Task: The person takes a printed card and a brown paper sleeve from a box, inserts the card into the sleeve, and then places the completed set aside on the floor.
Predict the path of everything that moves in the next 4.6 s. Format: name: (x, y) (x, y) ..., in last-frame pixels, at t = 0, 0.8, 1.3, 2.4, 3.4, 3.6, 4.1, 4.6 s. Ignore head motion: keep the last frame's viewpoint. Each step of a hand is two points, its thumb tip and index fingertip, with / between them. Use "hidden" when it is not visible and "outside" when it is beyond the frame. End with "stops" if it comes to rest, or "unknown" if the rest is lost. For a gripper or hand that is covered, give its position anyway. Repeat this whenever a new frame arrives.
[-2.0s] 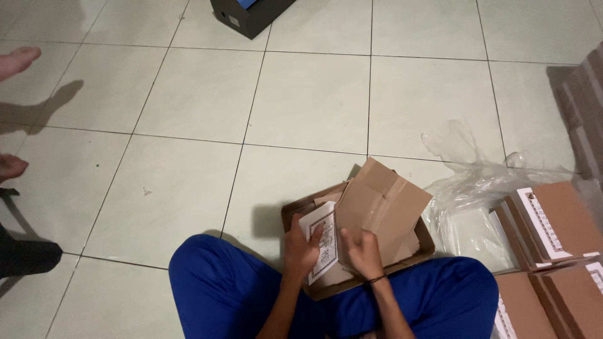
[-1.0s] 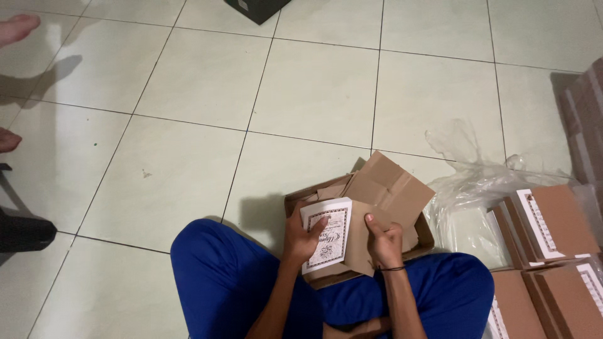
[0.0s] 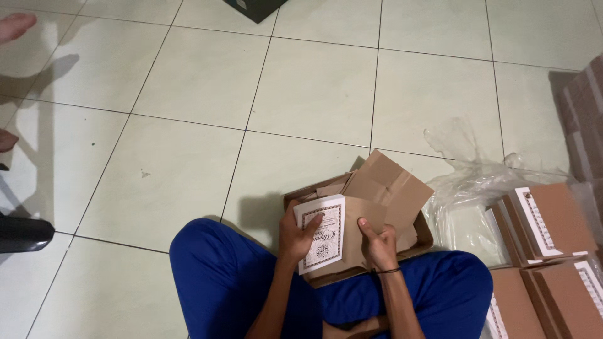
white printed booklet: (320, 234) (320, 225) (303, 217) (311, 220) (318, 226) (317, 226) (323, 232) (320, 232)
brown paper sleeve: (364, 233) (363, 230) (340, 203) (361, 208) (365, 220) (368, 221) (375, 234) (372, 236)
left hand: (322, 219)/(310, 220) (322, 220)/(310, 214) (299, 212)/(293, 214) (307, 217)/(300, 214) (317, 221)/(310, 216) (316, 223)/(309, 217) (322, 231)/(316, 221) (319, 229)/(314, 222)
right hand: (362, 222)/(359, 225) (364, 225)/(361, 227) (337, 236)/(342, 235) (357, 230)/(357, 242) (366, 230)/(364, 242) (372, 229)/(367, 240) (366, 237)/(369, 236) (370, 234)/(366, 228)

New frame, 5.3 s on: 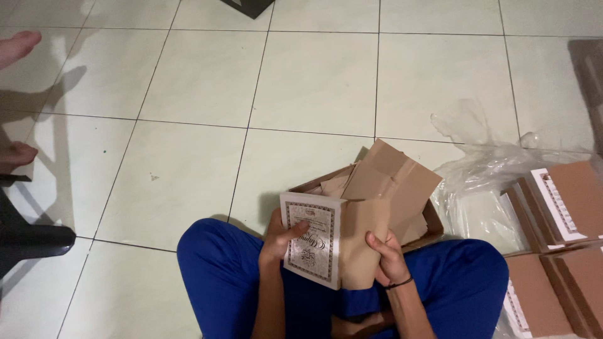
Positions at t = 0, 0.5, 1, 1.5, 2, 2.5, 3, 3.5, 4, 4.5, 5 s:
white printed booklet: (311, 238) (314, 245) (339, 222) (331, 216) (314, 223) (328, 205) (337, 214) (335, 227) (330, 229) stops
brown paper sleeve: (364, 241) (360, 252) (355, 232) (362, 210) (343, 211) (362, 204) (377, 208) (376, 230) (374, 235) (370, 233) (375, 235)
left hand: (309, 229)/(311, 217) (311, 235)/(317, 221) (326, 232)/(329, 224) (314, 218)/(301, 190) (312, 212)/(311, 202) (330, 224)/(318, 209) (334, 223)/(331, 216) (336, 222)/(326, 206) (330, 225)/(321, 212) stops
right hand: (369, 241)/(359, 229) (371, 248)/(360, 235) (401, 216)/(369, 236) (374, 243)/(368, 220) (353, 238)/(347, 220) (342, 231)/(352, 212) (348, 237)/(366, 205) (378, 210)/(378, 229) (372, 213)/(372, 218) (378, 208)/(373, 211) (377, 210)/(372, 216)

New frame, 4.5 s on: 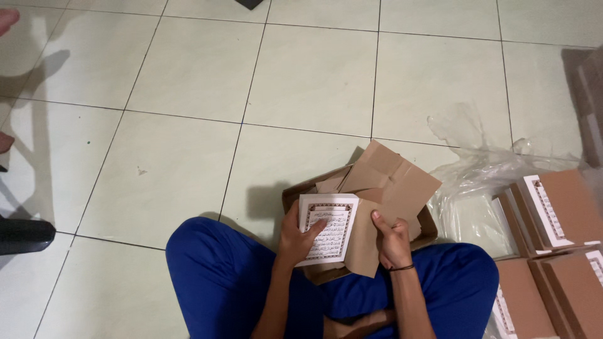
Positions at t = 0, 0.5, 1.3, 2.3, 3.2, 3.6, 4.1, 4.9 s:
white printed booklet: (326, 229) (327, 230) (324, 228) (326, 232) (325, 229) (324, 228) (320, 227) (313, 220)
brown paper sleeve: (367, 235) (372, 238) (370, 235) (372, 239) (371, 234) (372, 233) (373, 231) (364, 212)
left hand: (327, 226)/(318, 213) (326, 227)/(318, 215) (322, 225)/(314, 211) (324, 230)/(318, 215) (324, 225)/(314, 211) (322, 224)/(313, 210) (318, 222)/(308, 206) (309, 216)/(300, 208)
right hand: (376, 211)/(371, 214) (375, 213)/(370, 219) (373, 226)/(367, 219) (378, 221)/(377, 215) (373, 224)/(368, 220) (374, 222)/(370, 220) (378, 221)/(372, 223) (367, 225)/(380, 244)

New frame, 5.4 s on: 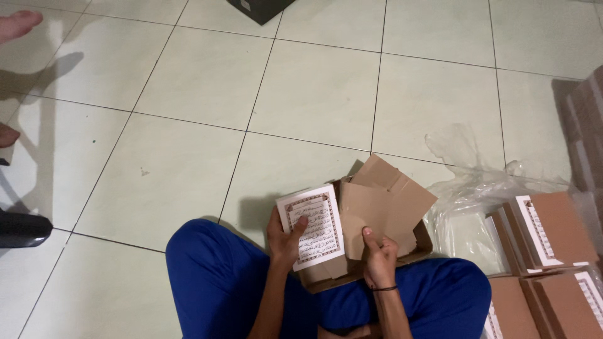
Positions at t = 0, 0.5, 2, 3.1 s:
brown paper sleeve: (365, 220) (357, 211) (360, 208) (376, 201)
right hand: (367, 234)/(370, 248) (348, 237)/(356, 239) (352, 231)/(351, 240) (351, 249)/(346, 247)

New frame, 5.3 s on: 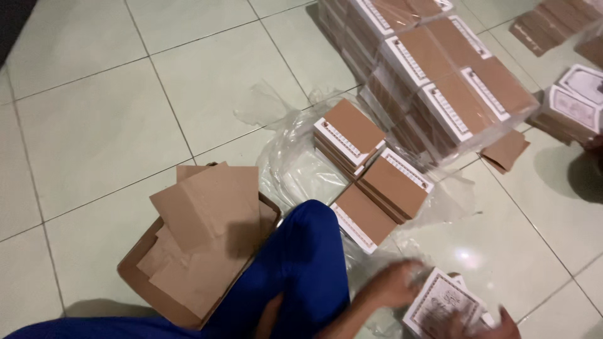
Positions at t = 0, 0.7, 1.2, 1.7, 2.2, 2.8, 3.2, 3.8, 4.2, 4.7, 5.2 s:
white printed booklet: (343, 137) (343, 137) (343, 137) (343, 137) (343, 137) (354, 141) (339, 150) (179, 233) (192, 238) (178, 245) (198, 251)
brown paper sleeve: (355, 126) (355, 126) (355, 126) (355, 126) (355, 126) (363, 129) (348, 148) (152, 244) (176, 252) (183, 234) (223, 235)
left hand: (426, 290)/(425, 271) (398, 261)/(401, 257) (399, 261)/(401, 258) (398, 258)/(405, 254) (292, 228)/(298, 226) (280, 237)/(286, 233) (277, 238)/(283, 234) (150, 264)/(125, 261) (133, 260)/(134, 248) (179, 256)/(181, 252) (169, 258)/(172, 245)

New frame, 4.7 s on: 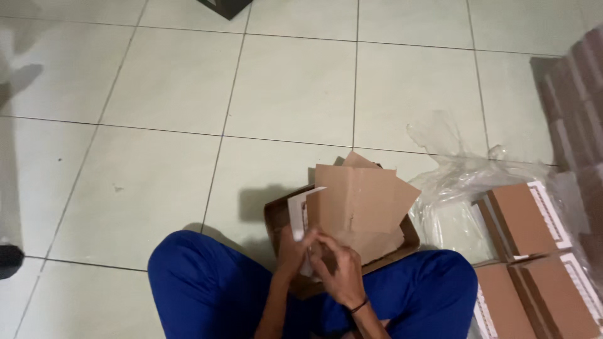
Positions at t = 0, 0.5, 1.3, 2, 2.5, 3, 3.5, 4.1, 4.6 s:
white printed booklet: (301, 218) (319, 235) (313, 237) (309, 234) (310, 237) (310, 238) (310, 234) (306, 235) (305, 229)
brown paper sleeve: (319, 215) (351, 234) (360, 243) (357, 237) (362, 239) (362, 238) (362, 233) (361, 232) (356, 221)
left hand: (317, 234)/(315, 230) (315, 234)/(314, 221) (313, 236)/(305, 220) (307, 234)/(300, 219) (307, 237)/(302, 220) (306, 236)/(301, 221) (305, 234)/(300, 221) (301, 233)/(296, 223) (299, 229)/(292, 221)
right hand: (312, 260)/(313, 242) (350, 240)/(350, 234) (366, 221)/(359, 228) (349, 234)/(348, 234) (359, 226)/(354, 232) (361, 228)/(364, 238) (350, 236)/(351, 239) (355, 225)/(354, 234) (356, 237)/(352, 237)

